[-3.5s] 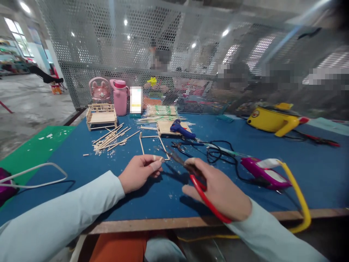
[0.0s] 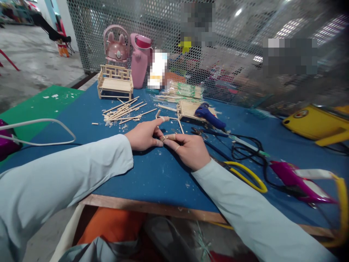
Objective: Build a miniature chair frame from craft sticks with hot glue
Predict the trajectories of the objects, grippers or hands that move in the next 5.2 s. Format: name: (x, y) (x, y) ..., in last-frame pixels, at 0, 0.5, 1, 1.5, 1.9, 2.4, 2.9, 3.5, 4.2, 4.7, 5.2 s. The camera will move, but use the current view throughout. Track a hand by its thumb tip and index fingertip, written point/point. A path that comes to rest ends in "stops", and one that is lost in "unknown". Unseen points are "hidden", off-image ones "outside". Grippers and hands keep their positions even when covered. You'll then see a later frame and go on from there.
red and yellow handled scissors: (222, 164) (222, 164) (223, 169) (229, 159) (223, 159) stops
left hand: (161, 145)/(169, 119) (162, 144)/(173, 129) (162, 144)/(174, 129) (163, 144)/(173, 128) (162, 144)/(172, 122) (160, 146)/(172, 122) (160, 142)/(170, 126) (160, 142)/(169, 127) (167, 136)/(170, 125) (168, 129)/(168, 124) (154, 131)/(166, 134)
right hand: (165, 140)/(160, 139) (164, 140)/(165, 142) (228, 177)/(217, 165) (223, 156)/(209, 147) (169, 140)/(161, 138) (165, 141)/(163, 142) (165, 141)/(164, 143) (163, 141)/(164, 145) (164, 142)/(167, 147) (163, 142)/(165, 146) (163, 142)/(163, 145)

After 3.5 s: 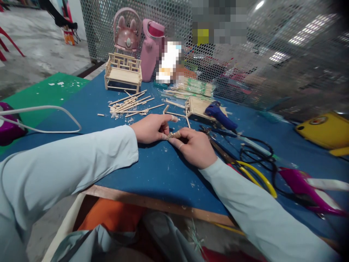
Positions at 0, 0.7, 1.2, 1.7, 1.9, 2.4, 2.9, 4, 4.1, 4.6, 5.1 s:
red and yellow handled scissors: (230, 160) (230, 160) (230, 160) (230, 160) (230, 160) (230, 160) (230, 160) (230, 160) (220, 154) (248, 167) (208, 158)
short wooden stick piece: (170, 135) (169, 137) (169, 135) (167, 133) (167, 134) (167, 133) (167, 132) (180, 120) (178, 119) (197, 132) (199, 140)
left hand: (166, 138)/(178, 123) (174, 133)/(178, 122) (176, 125)/(177, 120) (162, 127)/(174, 131) (162, 129)/(170, 135) (160, 127)/(171, 131) (162, 129)/(172, 132) (195, 125)/(187, 127) (198, 124)/(186, 128) (214, 138)/(196, 136) (216, 142)/(199, 144)
right hand: (170, 138)/(170, 142) (170, 138)/(173, 144) (170, 138)/(172, 142) (170, 139)/(170, 142) (170, 139)/(171, 142) (170, 139)/(170, 141) (169, 139)/(169, 141) (203, 150)/(198, 147) (226, 161)/(221, 156) (253, 185)/(244, 162) (203, 168)/(208, 151)

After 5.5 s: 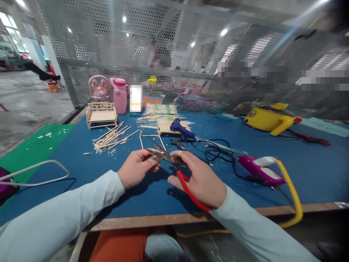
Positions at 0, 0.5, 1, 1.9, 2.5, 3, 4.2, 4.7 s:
red and yellow handled scissors: (178, 164) (177, 166) (177, 168) hidden hidden (204, 167) stops
short wooden stick piece: (159, 157) (159, 157) (158, 161) (141, 137) (157, 153) (148, 157) (147, 156) (145, 154)
left hand: (165, 157)/(162, 159) (162, 159)/(160, 165) (162, 164)/(162, 170) (143, 140)/(143, 140) (156, 154)/(154, 143) (142, 156)/(146, 139) (146, 161)/(150, 142) (146, 151)/(148, 148)
right hand: (170, 176)/(170, 159) (170, 171)/(176, 163) (178, 172)/(174, 166) unknown

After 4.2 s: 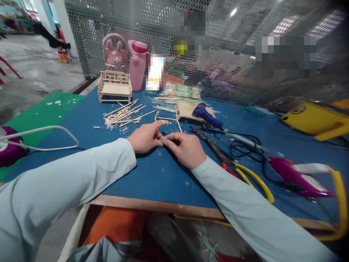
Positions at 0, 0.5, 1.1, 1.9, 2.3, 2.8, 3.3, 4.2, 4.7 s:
left hand: (162, 145)/(169, 124) (164, 134)/(165, 130) (166, 126)/(162, 127) (168, 134)/(163, 129) (168, 133)/(164, 129) (165, 136)/(163, 127) (166, 136)/(163, 128) (166, 131)/(162, 129) (152, 130)/(164, 133)

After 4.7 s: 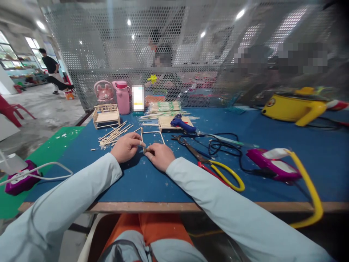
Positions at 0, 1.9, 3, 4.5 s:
red and yellow handled scissors: (205, 160) hidden (171, 155) (182, 153)
short wooden stick piece: (143, 148) (153, 141) (155, 150) (156, 144)
left hand: (135, 145)/(146, 145) (156, 139)/(156, 145) (158, 155)/(156, 157) (158, 144)/(157, 149)

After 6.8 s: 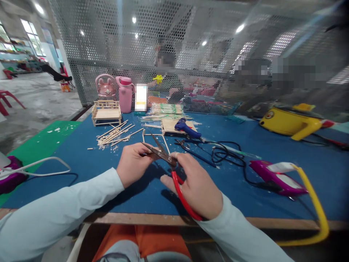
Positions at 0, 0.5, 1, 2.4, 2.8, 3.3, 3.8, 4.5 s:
red and yellow handled scissors: (174, 164) (177, 167) (177, 166) (210, 169) stops
short wooden stick piece: (153, 154) (154, 155) (154, 156) (153, 146) (149, 154) (151, 153) stops
left hand: (157, 154)/(162, 155) (159, 157)/(164, 157) (159, 158)/(164, 159) (149, 148)/(146, 140) (145, 159)/(150, 138) (150, 157)/(154, 142) (153, 159)/(159, 148) (151, 156)/(156, 143)
right hand: (162, 175)/(168, 161) (166, 179)/(170, 162) (164, 180)/(171, 160) (153, 143)/(154, 147) (150, 152)/(149, 154) stops

